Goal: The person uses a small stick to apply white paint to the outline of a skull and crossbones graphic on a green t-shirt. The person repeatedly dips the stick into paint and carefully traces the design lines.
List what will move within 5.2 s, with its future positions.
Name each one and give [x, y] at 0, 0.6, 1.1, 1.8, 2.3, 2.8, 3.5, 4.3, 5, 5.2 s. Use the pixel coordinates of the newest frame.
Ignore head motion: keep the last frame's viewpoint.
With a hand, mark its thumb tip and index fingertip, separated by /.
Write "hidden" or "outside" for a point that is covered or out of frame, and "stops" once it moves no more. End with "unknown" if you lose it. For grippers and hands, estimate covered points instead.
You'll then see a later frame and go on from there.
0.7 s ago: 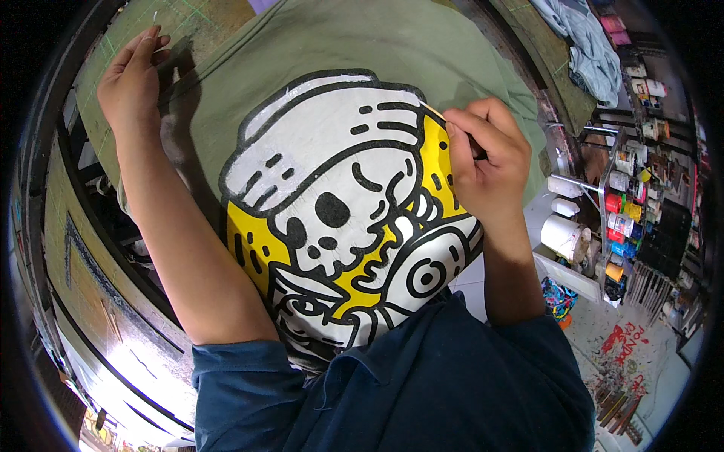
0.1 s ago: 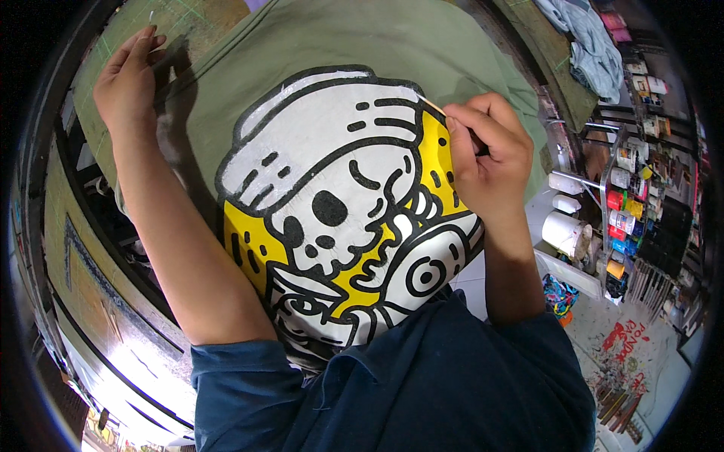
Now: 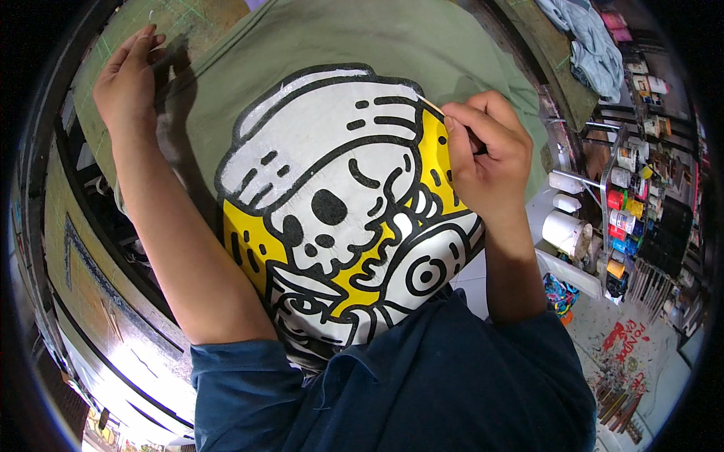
thin wooden stick: [433, 106] [447, 87] [463, 86] outside outside hidden hidden [214, 358] [239, 375] [244, 378]
flat wooden stick with white paint on its tip: [150, 20] [155, 21] [166, 47] [146, 70] [146, 70] [160, 54] [180, 380] [258, 367] stops
left hand: [146, 35]/[150, 27] [160, 28]/[160, 28] [174, 49]/[164, 47] [150, 158]/[134, 157] [141, 152]/[121, 164] [163, 59]/[156, 63] [183, 375]/[181, 370] [255, 370]/[249, 367] [256, 363]/[242, 364] [255, 364]/[240, 365]
right hand: [452, 120]/[448, 108] [462, 105]/[462, 97] [468, 102]/[464, 97] outside outside outside outside [223, 315]/[223, 313] [223, 352]/[222, 358] [223, 343]/[229, 357]

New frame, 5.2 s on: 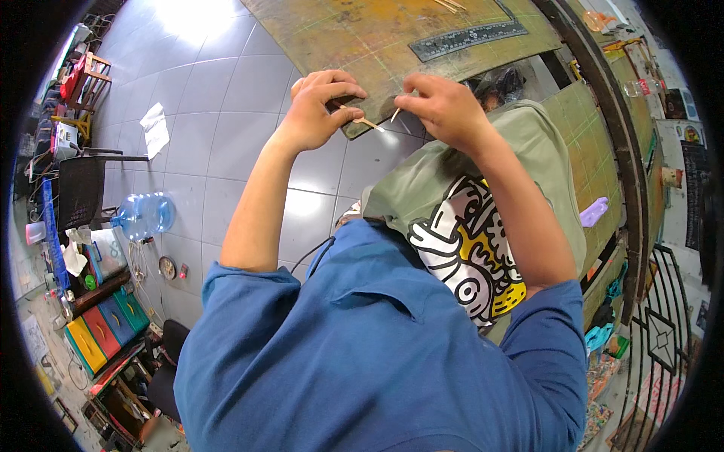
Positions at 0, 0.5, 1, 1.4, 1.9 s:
flat wooden stick with white paint on its tip: [368, 122] [361, 121] [360, 120] [352, 120] hidden
left hand: [360, 115]/[360, 98] [357, 115]/[359, 95] [354, 112]/[354, 93] [355, 82]/[352, 75] [519, 108]/[522, 92]
right hand: [414, 106]/[399, 102] [401, 110]/[387, 108] [405, 92]/[388, 74] [587, 187]/[597, 175] [563, 253]/[562, 255]

